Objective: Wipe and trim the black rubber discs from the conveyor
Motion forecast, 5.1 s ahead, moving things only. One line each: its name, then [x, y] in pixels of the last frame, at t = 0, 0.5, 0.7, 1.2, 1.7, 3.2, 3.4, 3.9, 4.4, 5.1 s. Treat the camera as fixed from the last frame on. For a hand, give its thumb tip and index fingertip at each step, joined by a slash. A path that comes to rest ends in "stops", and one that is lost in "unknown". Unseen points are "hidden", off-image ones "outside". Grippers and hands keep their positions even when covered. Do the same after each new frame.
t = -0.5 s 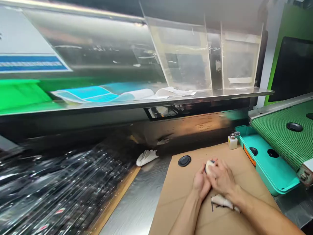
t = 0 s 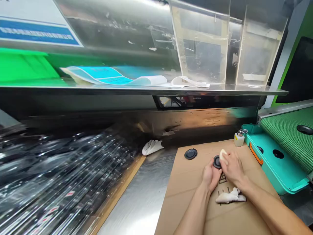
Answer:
black rubber disc: [218, 162] [219, 162] [220, 160] [220, 162] [219, 170] [220, 173] [221, 173] [224, 176] [224, 177] [217, 171]
cream half-round sponge: [223, 155] [227, 155] [219, 168] [223, 156] [219, 162] hidden hidden hidden [230, 160] [234, 166]
left hand: [214, 159]/[220, 155] [214, 158]/[219, 153] [216, 159]/[221, 154] [216, 160]/[219, 157] [217, 160]/[221, 160] [215, 163]/[228, 168] [215, 163]/[229, 169] [219, 163]/[230, 173] [220, 163]/[229, 174] [211, 159]/[223, 168]
right hand: [219, 166]/[217, 162] [225, 159]/[226, 150] [219, 167]/[219, 161] [223, 160]/[220, 157] [223, 160]/[221, 157] [226, 166]/[224, 168] [226, 167]/[225, 170] [226, 168]/[225, 173] [228, 169]/[226, 173] [231, 163]/[236, 164]

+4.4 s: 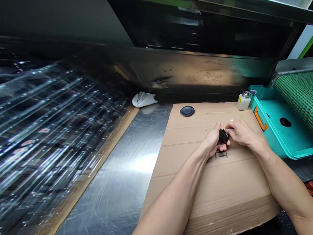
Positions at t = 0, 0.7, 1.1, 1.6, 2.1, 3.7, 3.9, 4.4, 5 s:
black rubber disc: [224, 136] [216, 129] [216, 126] [215, 127] [226, 133] hidden hidden [182, 142] [182, 142]
black rubber disc: outside outside outside outside outside [262, 133] [214, 158] [223, 132] [208, 125]
cream half-round sponge: [232, 121] [235, 128] [222, 121] [228, 118] [233, 120] [234, 119] [232, 118] [233, 119] [213, 122]
left hand: [220, 122]/[229, 135] [211, 117]/[223, 128] [211, 119]/[219, 119] [213, 118]/[219, 118] [237, 138]/[221, 110] [253, 140]/[247, 131] [207, 167]/[208, 156] [223, 136]/[219, 124] [207, 117]/[212, 123]
right hand: [228, 130]/[226, 133] [233, 124]/[238, 126] [222, 126]/[221, 124] [227, 124]/[227, 122] [232, 124]/[233, 122] [230, 127]/[228, 124] [230, 125]/[228, 123] [231, 125]/[229, 121] [215, 133]/[210, 125]

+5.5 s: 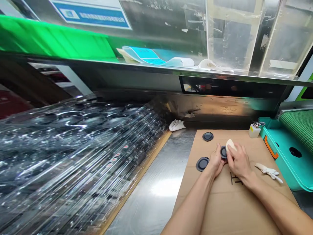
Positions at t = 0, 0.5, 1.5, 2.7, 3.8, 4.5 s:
black rubber disc: [224, 153] [226, 153] [227, 152] [234, 162] stops
cream half-round sponge: [230, 146] [235, 147] [238, 148] [247, 148] stops
left hand: [221, 143]/[229, 146] [222, 143]/[229, 145] [223, 145]/[227, 142] [231, 148]/[240, 157] [233, 152]/[240, 159] [233, 149]/[240, 160]
right hand: [228, 157]/[225, 150] [235, 153]/[235, 141] [239, 149]/[239, 146] [235, 155]/[234, 158] [257, 128]/[254, 128] [260, 124]/[259, 125]

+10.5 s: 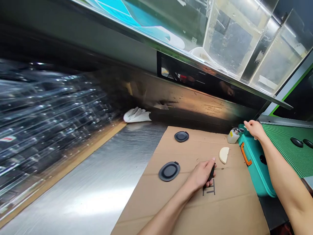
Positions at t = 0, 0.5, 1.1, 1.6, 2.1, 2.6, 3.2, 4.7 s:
black rubber disc: [211, 172] [210, 172] [209, 167] [212, 170] [214, 172] [215, 173] [208, 165] [209, 160]
cream half-round sponge: [224, 155] [224, 155] [224, 155] [224, 155] [224, 155] [224, 155] [224, 155] [209, 154]
white cloth rag: hidden [249, 117] [218, 161] hidden hidden hidden [225, 158] [244, 175]
left hand: [218, 156]/[216, 168] [216, 154]/[216, 165] [205, 150]/[215, 163] [208, 153]/[215, 169] [213, 155]/[216, 172] [212, 156]/[215, 172] [201, 154]/[212, 163] [201, 154]/[209, 152]
right hand: [245, 122]/[247, 128] [249, 117]/[250, 115] [213, 158]/[209, 158] [213, 162]/[211, 165] [214, 165]/[213, 167] [213, 164]/[212, 167] [220, 155]/[218, 158] [206, 171]/[201, 160]

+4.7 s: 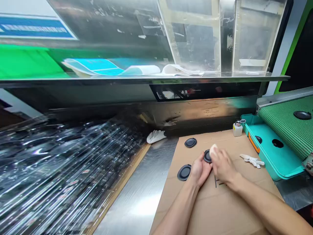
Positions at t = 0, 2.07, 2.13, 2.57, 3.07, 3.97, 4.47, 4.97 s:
black rubber disc: [208, 156] [183, 148] [186, 145] [191, 145] stops
black rubber disc: [302, 115] [302, 115] [302, 115] [302, 115] [302, 115] [304, 112] [213, 155] [213, 153]
cream half-round sponge: [214, 151] [223, 150] [222, 150] [222, 150] [222, 151] [225, 147] [226, 144] [212, 156]
left hand: [206, 152]/[213, 148] [181, 143]/[183, 142] [183, 140]/[185, 141] [188, 140]/[187, 142] [197, 147]/[194, 140] [296, 117]/[291, 114] [207, 148]/[214, 146] [210, 150]/[219, 147]
right hand: [213, 166]/[207, 157] [223, 157]/[220, 155] stops

